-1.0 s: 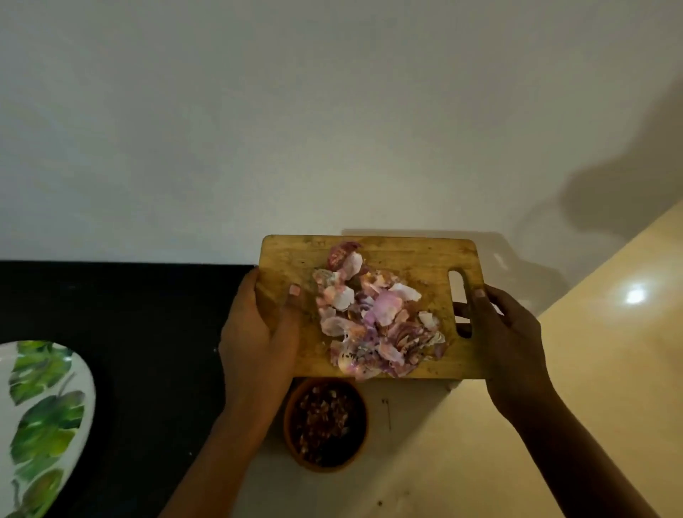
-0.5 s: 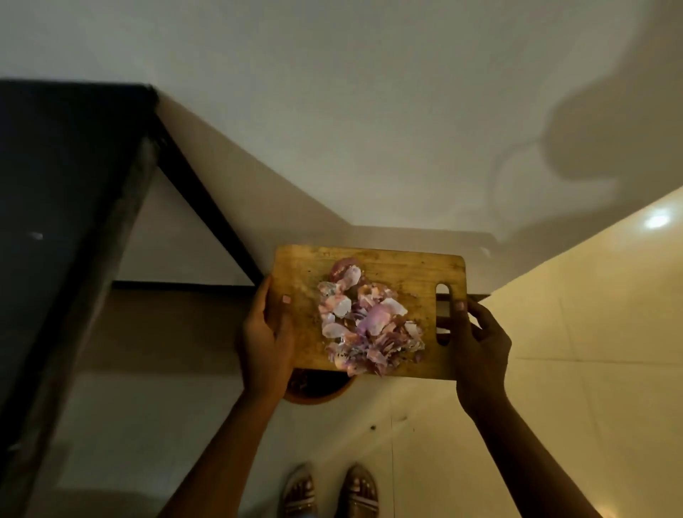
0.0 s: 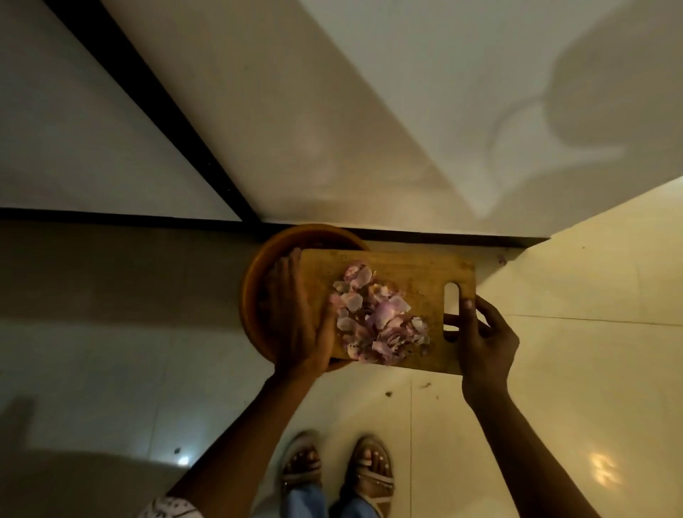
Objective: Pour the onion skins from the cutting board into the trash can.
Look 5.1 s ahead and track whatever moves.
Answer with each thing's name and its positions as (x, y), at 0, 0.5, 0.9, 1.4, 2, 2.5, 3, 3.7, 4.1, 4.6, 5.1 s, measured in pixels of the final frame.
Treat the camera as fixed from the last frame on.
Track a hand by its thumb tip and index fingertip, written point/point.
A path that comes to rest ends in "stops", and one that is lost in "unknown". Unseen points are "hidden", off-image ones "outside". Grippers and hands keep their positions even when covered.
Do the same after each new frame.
wooden cutting board: (384, 310) (380, 316) (387, 313) (388, 302) (396, 299) (422, 291) (457, 291) hidden hidden hidden hidden
pile of onion skins: (377, 317) (369, 317) (312, 300) (294, 293) stops
left hand: (336, 290)/(300, 256) (409, 315)/(393, 283) (322, 274)/(315, 270) (383, 291)/(358, 256) (353, 289)/(354, 258) (427, 262)/(399, 220) (315, 263)/(298, 271) unknown
right hand: (467, 299)/(464, 291) (454, 308)/(455, 297) (458, 303)/(462, 290) (458, 290)/(460, 279) (472, 281)/(473, 272) (510, 265)/(506, 256) (648, 238)/(629, 220) unknown

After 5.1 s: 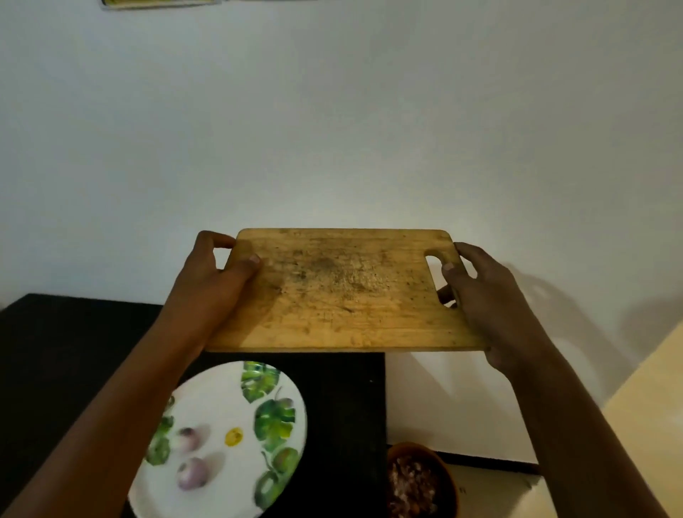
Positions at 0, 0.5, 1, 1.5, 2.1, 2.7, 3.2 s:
wooden cutting board: (344, 288) (242, 257) (208, 277) (102, 259) (5, 298) (52, 412) (55, 441)
left hand: (256, 246)/(238, 234) (151, 207)/(143, 195) (109, 233)/(99, 221) (16, 215)/(14, 202) outside (15, 416)/(10, 361) (31, 441)/(14, 405)
right hand: (448, 256)/(437, 240) (351, 228)/(346, 213) (318, 238)/(315, 222) (196, 229)/(196, 217) (81, 287)/(110, 270) (116, 412)/(153, 390) (114, 445)/(142, 418)

